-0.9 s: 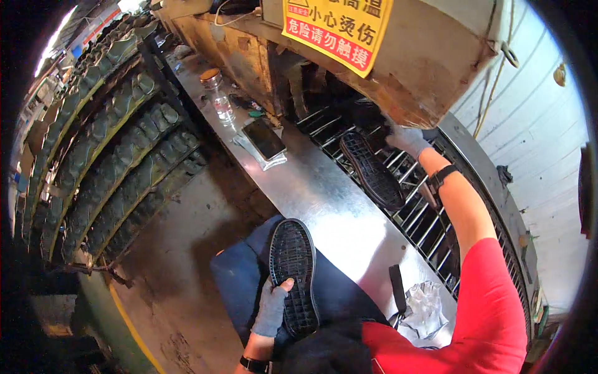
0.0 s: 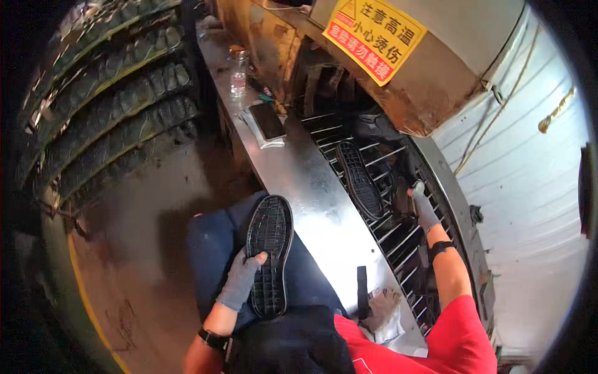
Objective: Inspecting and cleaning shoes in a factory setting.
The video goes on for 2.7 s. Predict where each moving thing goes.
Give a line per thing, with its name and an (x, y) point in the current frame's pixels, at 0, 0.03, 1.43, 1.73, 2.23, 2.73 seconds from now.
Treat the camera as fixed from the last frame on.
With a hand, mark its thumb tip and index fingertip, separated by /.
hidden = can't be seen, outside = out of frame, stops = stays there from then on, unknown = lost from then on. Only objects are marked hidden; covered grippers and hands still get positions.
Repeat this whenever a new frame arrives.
black rubber shoe sole: (270, 255) (272, 254) (266, 257) (262, 265) (219, 253) (208, 245)
glossy black leather shoe upper: (403, 190) (407, 191) (319, 230) (333, 239) (329, 235) (267, 260)
left hand: (265, 256)/(265, 247) (266, 256)/(265, 248) (247, 182)/(253, 171) (268, 207)/(264, 194) (177, 192)/(216, 175) (185, 187)/(226, 170)
right hand: (415, 190)/(412, 188) (417, 191)/(414, 189) (347, 217)/(312, 223) (366, 205)/(315, 219) (363, 208)/(310, 217) (296, 234)/(261, 253)

